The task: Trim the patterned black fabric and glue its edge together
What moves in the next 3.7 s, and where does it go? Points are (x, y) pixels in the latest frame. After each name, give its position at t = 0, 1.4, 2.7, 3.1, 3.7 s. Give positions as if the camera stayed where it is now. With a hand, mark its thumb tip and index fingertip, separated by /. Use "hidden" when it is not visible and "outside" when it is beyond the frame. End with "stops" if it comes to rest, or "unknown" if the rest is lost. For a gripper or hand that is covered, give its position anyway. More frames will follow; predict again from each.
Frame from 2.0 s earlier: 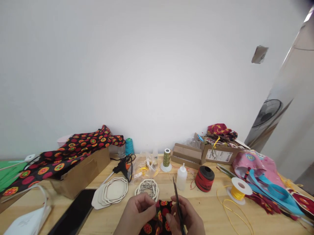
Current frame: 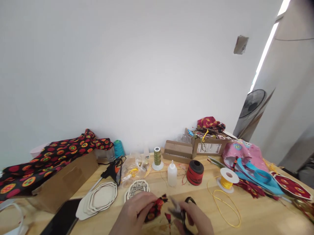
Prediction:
small patterned black fabric piece: (154, 209) (155, 199) (151, 195) stops
white glue bottle with yellow label: (172, 174) (172, 174) hidden (180, 197) (166, 197)
left hand: (152, 204)/(161, 203) (153, 194)/(158, 193) (147, 193)/(151, 191) (147, 192)/(150, 189) (146, 191)/(151, 188)

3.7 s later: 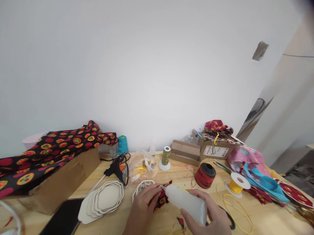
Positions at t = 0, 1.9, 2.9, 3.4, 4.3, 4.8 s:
white glue bottle with yellow label: (185, 202) (186, 208) (185, 193) (185, 189) (182, 208) (185, 207)
right hand: (185, 207)/(191, 193) (173, 204)/(179, 191) (172, 189)/(177, 183) (173, 187)/(179, 184) (170, 205)/(175, 190) (173, 202)/(177, 190)

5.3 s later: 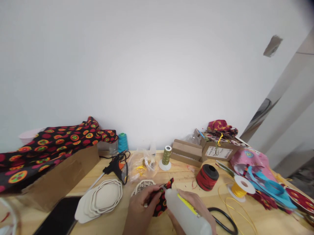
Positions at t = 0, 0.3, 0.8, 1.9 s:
white glue bottle with yellow label: (186, 213) (182, 215) (188, 203) (207, 206)
right hand: (173, 205)/(179, 193) (170, 211)/(174, 195) (175, 197)/(181, 191) (193, 198)/(197, 197)

